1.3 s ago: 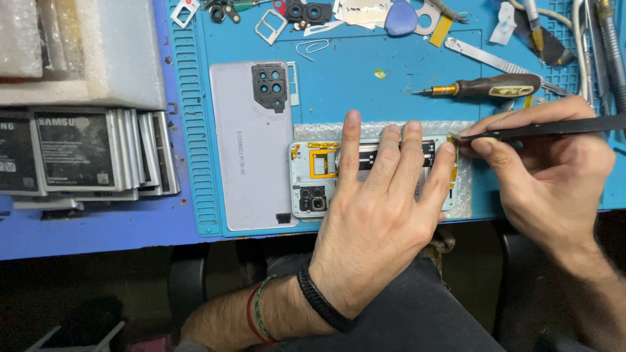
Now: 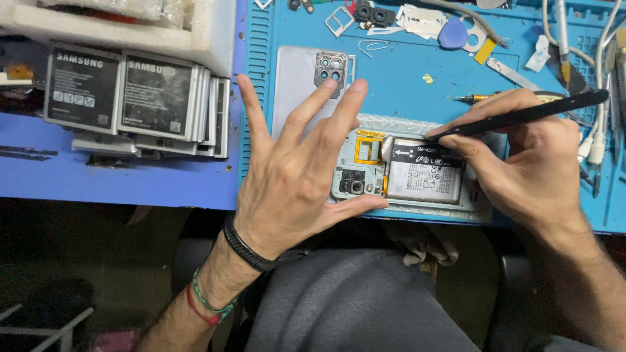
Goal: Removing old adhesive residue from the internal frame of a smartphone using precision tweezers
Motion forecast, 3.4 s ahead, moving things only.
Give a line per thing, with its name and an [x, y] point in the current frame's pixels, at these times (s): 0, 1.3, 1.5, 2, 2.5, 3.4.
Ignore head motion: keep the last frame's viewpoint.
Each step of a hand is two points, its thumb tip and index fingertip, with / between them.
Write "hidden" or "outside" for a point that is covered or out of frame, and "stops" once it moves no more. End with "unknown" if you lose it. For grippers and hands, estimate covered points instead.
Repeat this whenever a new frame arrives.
black precision tweezers: [520, 116] [503, 114] [491, 115] [477, 107] [430, 104] [559, 134]
left hand: [398, 204]/[356, 95] [388, 211]/[342, 90] [387, 213]/[344, 91] [384, 214]/[345, 96] [382, 222]/[338, 90] [397, 217]/[353, 101]
right hand: [447, 136]/[466, 121] [426, 136]/[445, 121] [421, 133]/[437, 122] [404, 129]/[414, 123] [372, 128]/[375, 118] [559, 141]/[540, 121]

